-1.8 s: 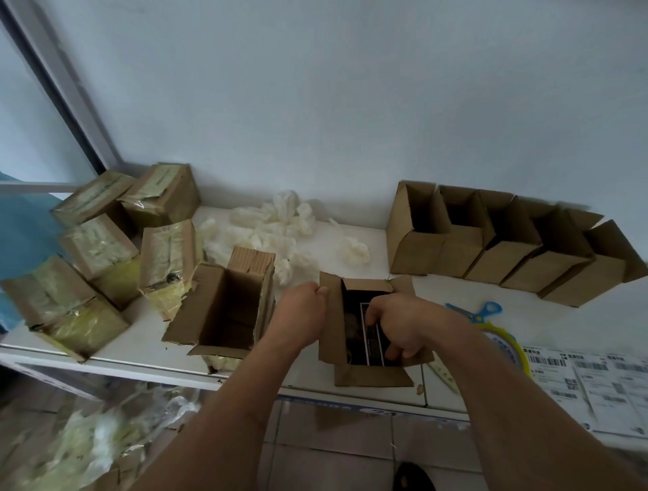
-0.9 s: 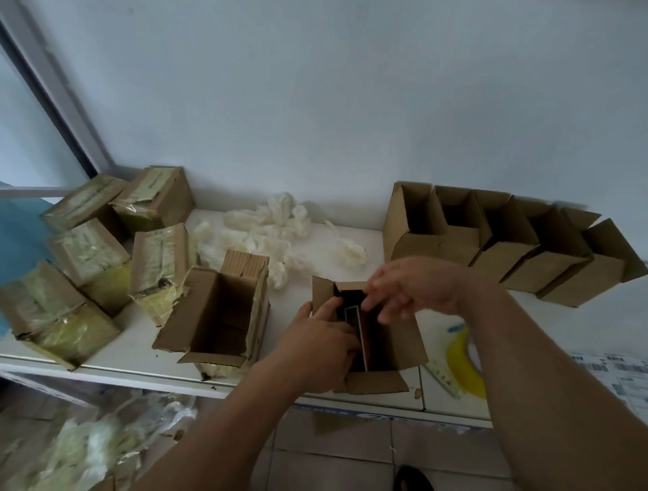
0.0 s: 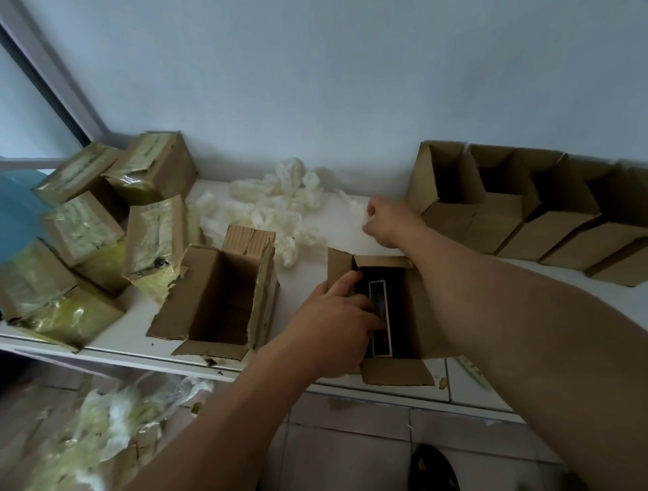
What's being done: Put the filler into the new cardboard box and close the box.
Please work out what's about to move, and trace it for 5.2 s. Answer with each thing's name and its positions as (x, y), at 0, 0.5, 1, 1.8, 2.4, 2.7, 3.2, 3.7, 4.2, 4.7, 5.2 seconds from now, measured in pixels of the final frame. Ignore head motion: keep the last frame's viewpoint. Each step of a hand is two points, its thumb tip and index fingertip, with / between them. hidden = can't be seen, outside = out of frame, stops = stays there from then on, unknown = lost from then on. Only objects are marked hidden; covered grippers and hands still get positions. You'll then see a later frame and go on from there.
wad of white filler: (359, 212) (424, 278) (411, 326) (397, 322) (401, 327) (396, 318) (402, 314) (400, 318) (423, 324) stops
left hand: (372, 329)/(389, 315) (370, 328)/(389, 318) (372, 332)/(392, 322) (377, 334)/(394, 326) (372, 333)/(392, 324) (376, 332)/(389, 325) (376, 329)/(386, 325) (371, 327)/(376, 324) (381, 291)/(387, 255) (398, 264)/(390, 252) (377, 238)/(375, 210)
right hand: (369, 223)/(372, 214) (408, 244)/(414, 235) (415, 299)/(426, 305) (409, 304)/(407, 297) (410, 298)/(403, 292) (396, 319)/(394, 312) (392, 335)/(400, 329) (389, 334)/(404, 340) (406, 376)/(401, 311) (402, 332)/(418, 267) (390, 316)/(409, 269)

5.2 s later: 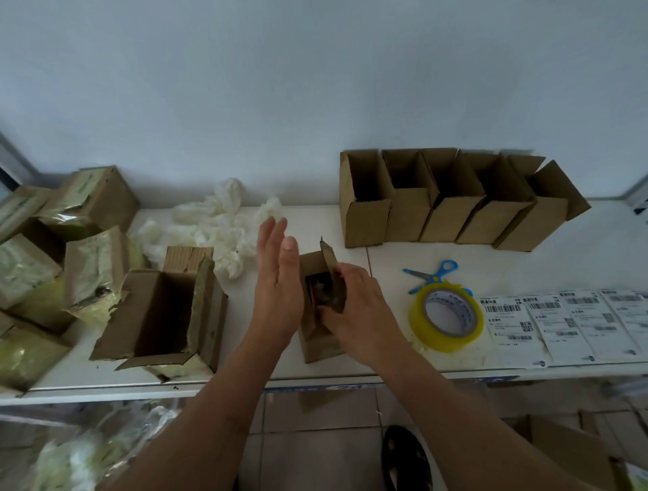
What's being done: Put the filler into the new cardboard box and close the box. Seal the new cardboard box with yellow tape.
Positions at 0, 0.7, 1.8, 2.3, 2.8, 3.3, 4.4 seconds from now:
small brown cardboard box: (322, 306) (323, 304) (328, 309) (333, 312) (324, 320) stops
roll of yellow tape: (446, 316) (446, 316) (456, 316) (455, 293) (354, 282) (329, 280) (340, 282)
left hand: (287, 238)/(287, 215) (306, 258)/(284, 246) (317, 266)/(285, 249) (317, 265)/(307, 246) (307, 253)/(317, 247) (319, 233)/(326, 252) (323, 240)/(328, 254)
right hand: (319, 305)/(332, 262) (331, 297)/(337, 270) (416, 303)/(441, 298) (438, 284)/(440, 294) (371, 257)/(364, 272) (337, 245)/(331, 264) (339, 252)/(330, 264)

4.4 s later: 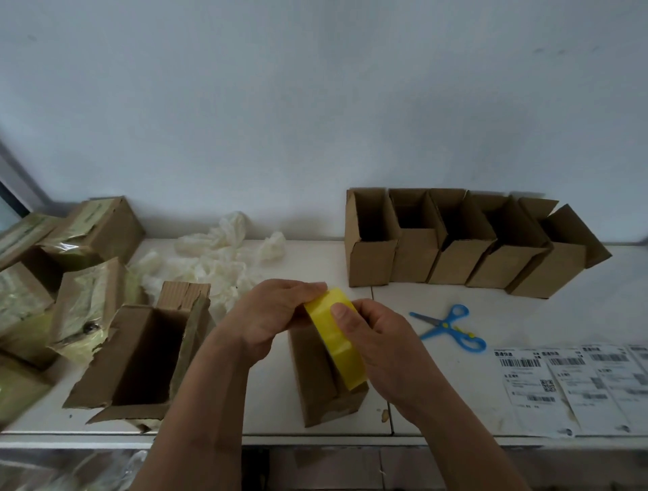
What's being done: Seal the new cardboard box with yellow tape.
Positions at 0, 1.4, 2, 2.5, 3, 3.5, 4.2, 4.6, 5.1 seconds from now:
roll of yellow tape: (337, 338) (359, 310) (357, 311) (331, 311) (316, 285) (317, 298) (349, 376) (341, 368) (326, 372)
left hand: (323, 284)/(328, 298) (301, 254)/(318, 257) (286, 257)/(306, 259) (324, 261)/(345, 277) (302, 245)/(314, 246) (304, 254)/(306, 254) (311, 269)/(313, 274) (306, 273)/(308, 278) (300, 270)/(302, 276)
right hand: (338, 301)/(329, 311) (401, 289)/(382, 281) (394, 293)/(379, 290) (366, 292)/(359, 292) (333, 324)/(330, 296) (321, 324)/(328, 304) (337, 323)/(341, 335) (325, 316)/(329, 333) (306, 323)/(313, 339)

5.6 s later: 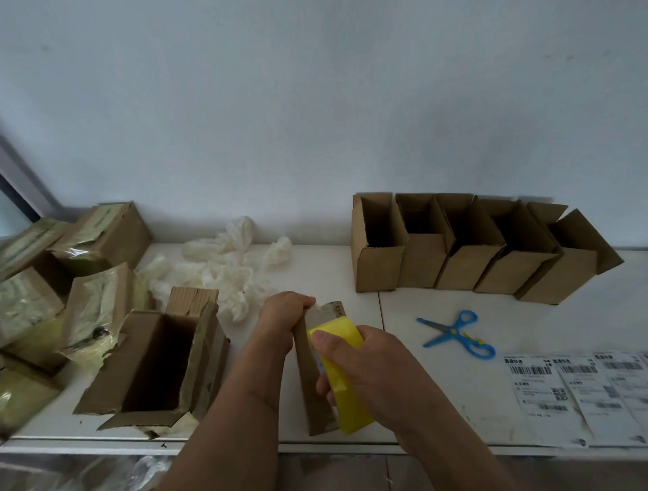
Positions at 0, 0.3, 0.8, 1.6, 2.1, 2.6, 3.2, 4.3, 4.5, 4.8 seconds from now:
small brown cardboard box: (318, 370) (318, 370) (324, 395) (338, 402) (339, 398) (345, 413) (332, 363) (330, 330) stops
roll of yellow tape: (342, 374) (341, 375) (343, 381) (381, 463) outside (367, 484) (352, 450) (348, 454) stops
left hand: (314, 301)/(314, 306) (304, 309)/(305, 312) (354, 301)/(337, 308) (359, 313)/(328, 294) (359, 313)/(329, 298) (362, 342)/(338, 326) (365, 376)/(333, 304) (364, 357)/(336, 298) (363, 352)/(332, 294) (328, 365)/(304, 381)
right hand: (316, 325)/(323, 347) (314, 327)/(321, 348) (329, 333)/(325, 358) (349, 405)/(350, 430) (354, 434)/(353, 458) (348, 437)/(346, 449) (341, 425)/(333, 426) (335, 406)/(330, 418) (334, 413)/(333, 429) (345, 409)/(342, 429)

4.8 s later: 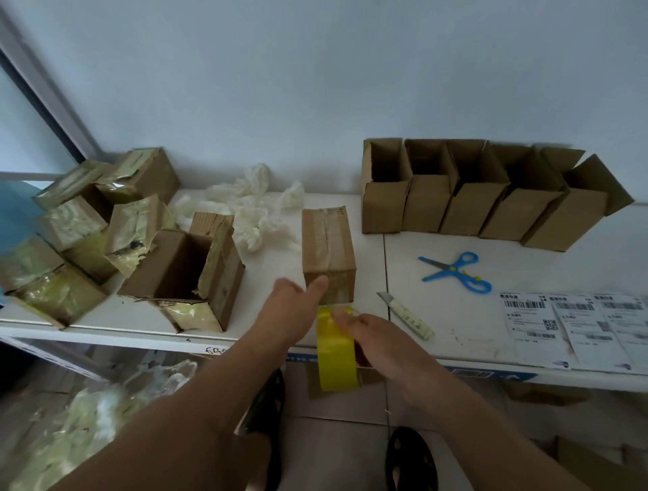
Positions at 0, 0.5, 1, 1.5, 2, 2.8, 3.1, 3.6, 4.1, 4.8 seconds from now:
small brown cardboard box: (328, 253) (328, 253) (328, 253) (328, 253) (328, 253) (326, 259) (337, 250) (341, 242) stops
roll of yellow tape: (336, 347) (338, 350) (345, 349) (345, 347) (343, 348) (325, 366) (313, 335) (322, 319) (327, 317) (333, 319)
cream utility knife: (406, 316) (397, 312) (383, 293) (370, 299) (396, 313) stops
left hand: (326, 275)/(306, 294) (342, 308)/(342, 314) (339, 306)/(341, 305) (336, 301)/(340, 299) (340, 299)/(340, 297) (328, 313)/(330, 313) (310, 280)/(318, 285) (321, 271)/(329, 273) (322, 279)/(328, 265) (329, 284)/(333, 284)
right hand: (335, 301)/(334, 322) (400, 322)/(407, 315) (377, 288)/(369, 284) (369, 292)/(363, 287) (383, 283)/(383, 270) (330, 289)/(331, 262) (336, 281)/(344, 253) (330, 287)/(334, 271) (336, 285)/(332, 287) (342, 284)/(338, 288)

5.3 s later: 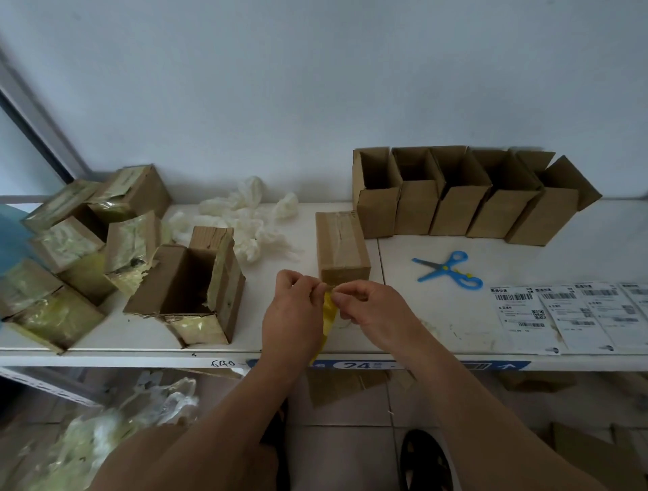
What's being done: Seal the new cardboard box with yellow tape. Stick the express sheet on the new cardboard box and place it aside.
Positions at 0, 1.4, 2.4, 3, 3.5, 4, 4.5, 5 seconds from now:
small brown cardboard box: (342, 248) (334, 272) (342, 280) (342, 280) (342, 280) (342, 280) (342, 280) (345, 288)
roll of yellow tape: (326, 317) (259, 299) stops
white shipping label: (524, 319) (524, 319) (524, 319) (524, 319) (524, 319) (521, 295) (435, 249) (350, 255)
left hand: (318, 280)/(317, 283) (342, 226)/(326, 228) (408, 244)/(405, 232) (506, 319)/(491, 318) (503, 318)/(490, 311) (481, 299)/(472, 289) (379, 275)/(367, 268) (339, 306)/(315, 293)
right hand: (334, 289)/(330, 290) (325, 304)/(353, 244) (414, 289)/(418, 296) (525, 316)/(553, 325) (513, 307)/(547, 315) (536, 283)/(536, 295) (452, 235)/(451, 237) (370, 239)/(373, 244)

